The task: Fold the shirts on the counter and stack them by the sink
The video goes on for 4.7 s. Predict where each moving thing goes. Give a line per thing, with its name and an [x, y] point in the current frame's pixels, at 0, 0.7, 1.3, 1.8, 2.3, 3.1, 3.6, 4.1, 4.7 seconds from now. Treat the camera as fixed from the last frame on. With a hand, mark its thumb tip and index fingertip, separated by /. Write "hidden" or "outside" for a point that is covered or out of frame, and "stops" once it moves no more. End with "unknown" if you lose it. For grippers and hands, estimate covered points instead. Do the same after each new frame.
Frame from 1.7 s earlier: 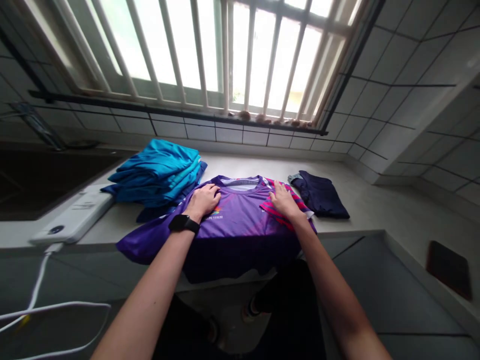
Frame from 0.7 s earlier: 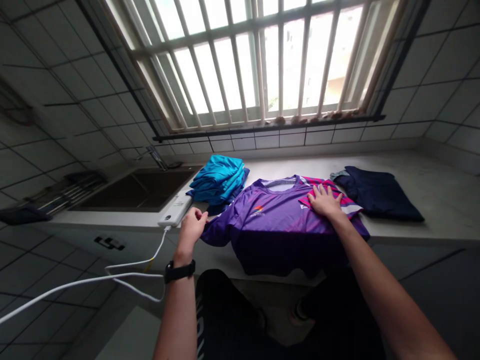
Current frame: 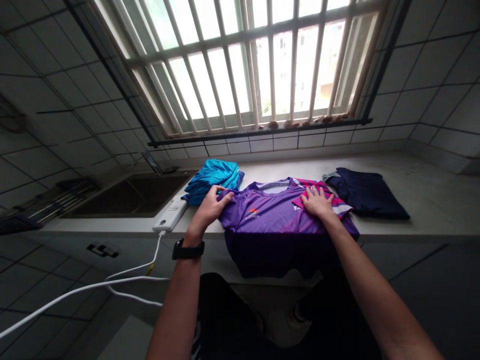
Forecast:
purple jersey with pink striped sleeve: [275, 222] [278, 222] [277, 222] [278, 221] [275, 224] [280, 208] [282, 212] [277, 206] [280, 200]
left hand: [227, 194]/[225, 194] [249, 206]/[248, 198] [251, 213]/[252, 209] [247, 195]/[248, 190] [249, 185]/[248, 186] [246, 180]/[247, 178] [249, 212]/[260, 204] [239, 211]/[245, 204] [245, 205]/[252, 201]
right hand: [302, 194]/[306, 187] [302, 194]/[307, 187] [302, 191]/[310, 185] [315, 186]/[321, 187] [309, 187]/[312, 185] [319, 165]/[316, 166] [319, 202]/[311, 200] [334, 199]/[326, 202] [330, 193]/[321, 191]

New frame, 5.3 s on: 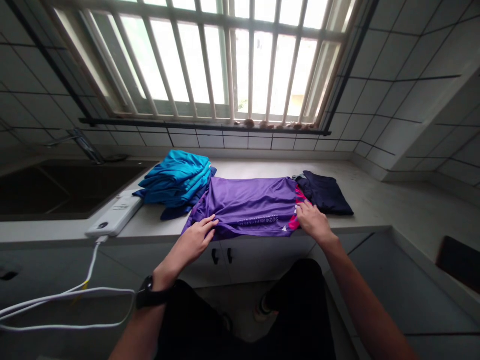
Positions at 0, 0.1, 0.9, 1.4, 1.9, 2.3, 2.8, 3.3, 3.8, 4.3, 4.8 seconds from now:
purple jersey with pink striped sleeve: [251, 206] [249, 209] [253, 211] [252, 208] [253, 206] [252, 207] [252, 207] [253, 208] [255, 211] [261, 207] [253, 221]
left hand: [215, 231]/[221, 224] [216, 236]/[220, 233] [248, 226]/[241, 224] [227, 217]/[230, 211] [230, 217]/[233, 211] [224, 217]/[225, 209] [227, 215]/[229, 212] [213, 241]/[226, 235] [214, 248]/[230, 230] [214, 243]/[234, 240] [203, 255]/[220, 248]
right hand: [295, 208]/[292, 206] [284, 207]/[287, 204] [271, 191]/[267, 185] [260, 246]/[252, 228] [263, 239]/[250, 225] [265, 242]/[250, 225] [265, 243]/[250, 224] [265, 244]/[251, 225] [280, 236]/[261, 223] [268, 254]/[253, 240] [276, 240]/[259, 237]

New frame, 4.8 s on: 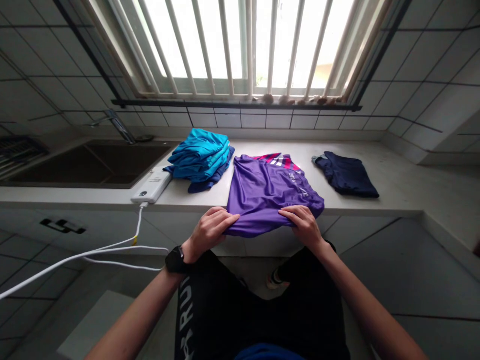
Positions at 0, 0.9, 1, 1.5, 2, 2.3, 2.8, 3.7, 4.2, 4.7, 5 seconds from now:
purple jersey with pink striped sleeve: [271, 195] [260, 175] [260, 174] [257, 186] [259, 187] [259, 188] [265, 180] [198, 85] [194, 145] stops
left hand: [227, 221]/[241, 217] [248, 186]/[247, 178] [247, 186]/[246, 179] [252, 210]/[249, 191] [229, 209]/[247, 200] [225, 195]/[237, 193] [266, 190]/[266, 178] [215, 91]/[198, 95] [229, 167]/[234, 160] [240, 182]/[244, 178] [235, 179]/[239, 179]
right hand: [293, 216]/[277, 211] [268, 174]/[268, 169] [270, 168]/[270, 161] [263, 197]/[261, 187] [271, 224]/[254, 211] [275, 208]/[261, 205] [280, 189]/[283, 179] [282, 184]/[281, 176] [282, 184]/[280, 177] [317, 169]/[320, 162] [328, 175]/[331, 173]

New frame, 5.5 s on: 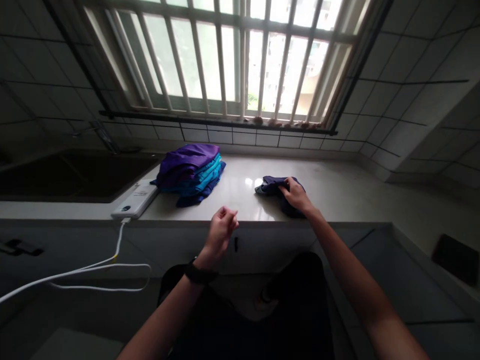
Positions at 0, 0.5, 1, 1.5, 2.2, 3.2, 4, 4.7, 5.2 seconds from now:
navy shirt with paisley shoulders: [283, 193] [276, 199] [270, 206] [293, 208] [284, 201] [241, 222] [264, 230] [249, 198] [250, 218]
left hand: [236, 211]/[237, 223] [255, 220]/[262, 211] [257, 215]/[264, 211] [243, 219]/[251, 216] [235, 181]/[234, 192] [218, 152]/[213, 165] [236, 184]/[229, 194] [176, 151]/[173, 165] [241, 167]/[236, 180]
right hand: [281, 187]/[281, 185] [269, 211]/[267, 208] [290, 218]/[286, 225] [327, 159]/[325, 162] [331, 103]/[330, 110] [295, 186]/[300, 184] [281, 217]/[281, 209] [303, 174]/[301, 176] [254, 216]/[250, 189]

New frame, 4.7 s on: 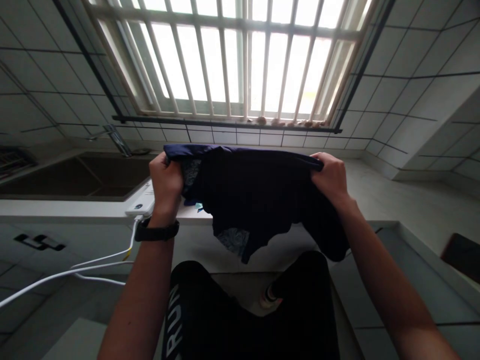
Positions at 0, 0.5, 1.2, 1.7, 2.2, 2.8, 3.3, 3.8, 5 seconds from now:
navy shirt with paisley shoulders: [251, 195] [253, 214] [286, 223] [294, 239] [284, 222] [254, 235] [247, 217] [258, 211] [274, 210]
left hand: [182, 151]/[180, 165] [243, 165]/[239, 178] [261, 254]/[269, 244] [238, 239]/[230, 241] unknown
right hand: [305, 172]/[303, 174] [257, 213]/[253, 187] [333, 149]/[307, 153] [353, 166]/[337, 176] [279, 159]/[269, 171] [255, 179]/[249, 179] [283, 215]/[280, 212] [279, 174]/[277, 164] [287, 191]/[287, 184]

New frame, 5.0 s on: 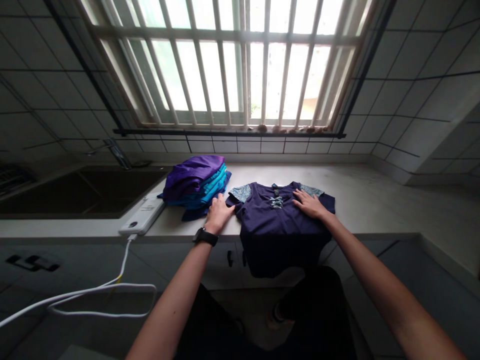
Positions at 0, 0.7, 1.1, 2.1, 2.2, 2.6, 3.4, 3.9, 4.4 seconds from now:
left hand: [234, 205]/[225, 198] [248, 205]/[248, 201] [230, 207]/[230, 209] [237, 202]/[241, 200] [252, 202]/[251, 196] [254, 200]/[250, 192] stops
right hand: [292, 200]/[292, 192] [296, 198]/[301, 190] [298, 195]/[305, 189] [305, 192]/[302, 190] [299, 193]/[297, 189] [295, 193]/[294, 186] [324, 189]/[330, 190] [325, 201]/[326, 196] unknown

